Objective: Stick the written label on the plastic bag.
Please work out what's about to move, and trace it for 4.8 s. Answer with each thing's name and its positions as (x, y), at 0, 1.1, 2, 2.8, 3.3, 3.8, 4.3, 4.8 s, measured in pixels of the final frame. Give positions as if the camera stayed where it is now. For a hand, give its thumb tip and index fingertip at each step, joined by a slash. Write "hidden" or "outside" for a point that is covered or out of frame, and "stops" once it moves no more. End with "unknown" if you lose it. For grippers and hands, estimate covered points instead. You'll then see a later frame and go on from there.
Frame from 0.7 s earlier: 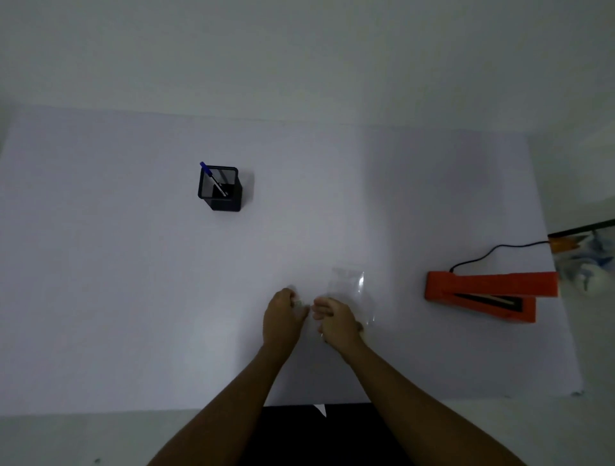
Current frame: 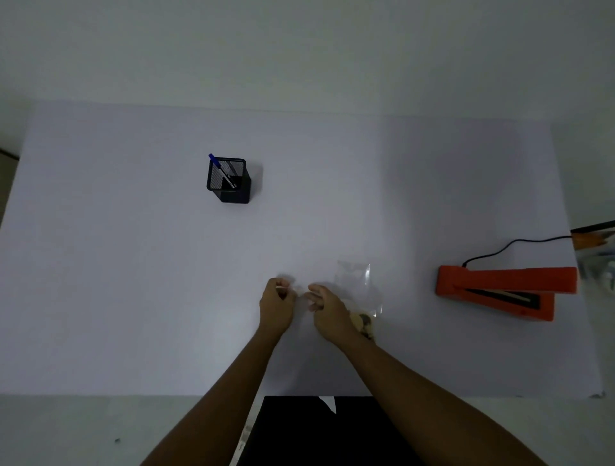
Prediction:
small white handwritten label: (299, 292) (354, 300) (358, 292) (356, 290) (355, 287) (354, 289) (350, 289) (336, 195)
clear plastic bag of gold coins: (358, 302) (358, 302) (358, 302) (358, 302) (358, 302) (358, 302) (353, 299) (338, 205)
left hand: (290, 294)/(290, 291) (347, 295)/(351, 296) (352, 291)/(350, 299) (344, 292)/(343, 299) (345, 287)/(336, 291) (334, 288)/(336, 290) (340, 315)/(333, 323) (325, 222)/(316, 228)
right hand: (322, 313)/(312, 291) (359, 303)/(355, 307) (362, 291)/(364, 299) (354, 287)/(368, 295) (368, 284)/(373, 289) (366, 286)/(372, 288) (373, 316)/(372, 315) (356, 230)/(356, 226)

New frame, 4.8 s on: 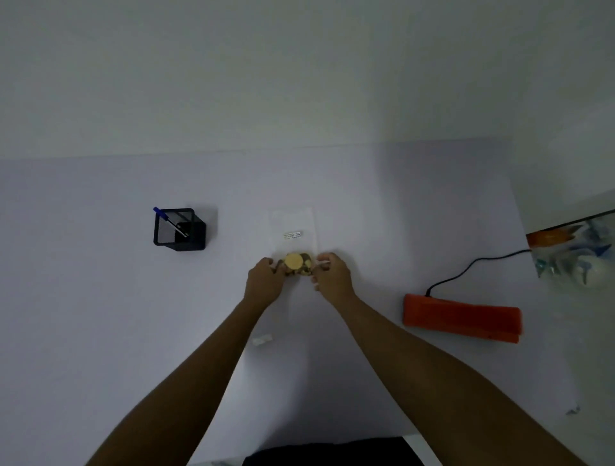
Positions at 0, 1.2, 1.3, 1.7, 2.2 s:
orange heat sealer: (462, 318) (462, 318) (467, 318) (449, 282) (444, 219)
left hand: (283, 265)/(275, 270) (434, 307)/(407, 306) (442, 305)/(430, 312) (445, 271)/(432, 276) (441, 200)/(418, 217)
right hand: (316, 268)/(316, 264) (460, 365)/(460, 351) (486, 364)/(496, 349) (493, 315)/(501, 293) (485, 251)/(492, 229)

